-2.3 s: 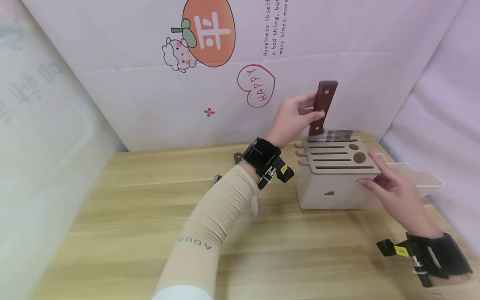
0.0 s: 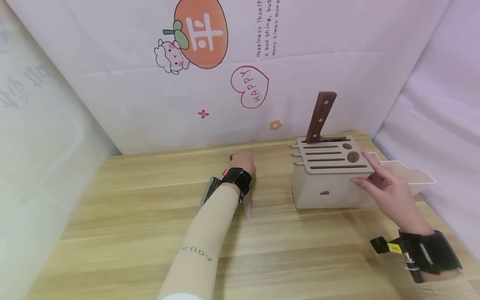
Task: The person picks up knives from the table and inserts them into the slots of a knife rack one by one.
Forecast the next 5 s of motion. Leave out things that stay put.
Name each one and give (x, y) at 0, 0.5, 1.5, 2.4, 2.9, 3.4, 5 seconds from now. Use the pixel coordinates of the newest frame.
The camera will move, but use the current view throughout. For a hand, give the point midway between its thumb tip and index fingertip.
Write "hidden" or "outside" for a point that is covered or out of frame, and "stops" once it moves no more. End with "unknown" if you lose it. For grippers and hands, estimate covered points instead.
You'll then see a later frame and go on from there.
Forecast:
small pale pink knife: (247, 198) (249, 178) (253, 95) (357, 124) (361, 138) (358, 154) (355, 156)
black patterned curved cleaver: (214, 187) (214, 187) (214, 187) (214, 187) (214, 187) (214, 187) (220, 195)
left hand: (255, 164) (259, 165) (257, 78) (372, 112) (375, 126) (366, 154) (246, 158)

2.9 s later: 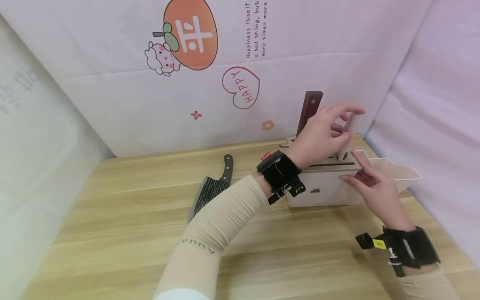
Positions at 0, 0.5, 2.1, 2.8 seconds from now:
small pale pink knife: (348, 135) (347, 151) stops
left hand: (361, 123) (354, 151) (239, 158) (231, 169)

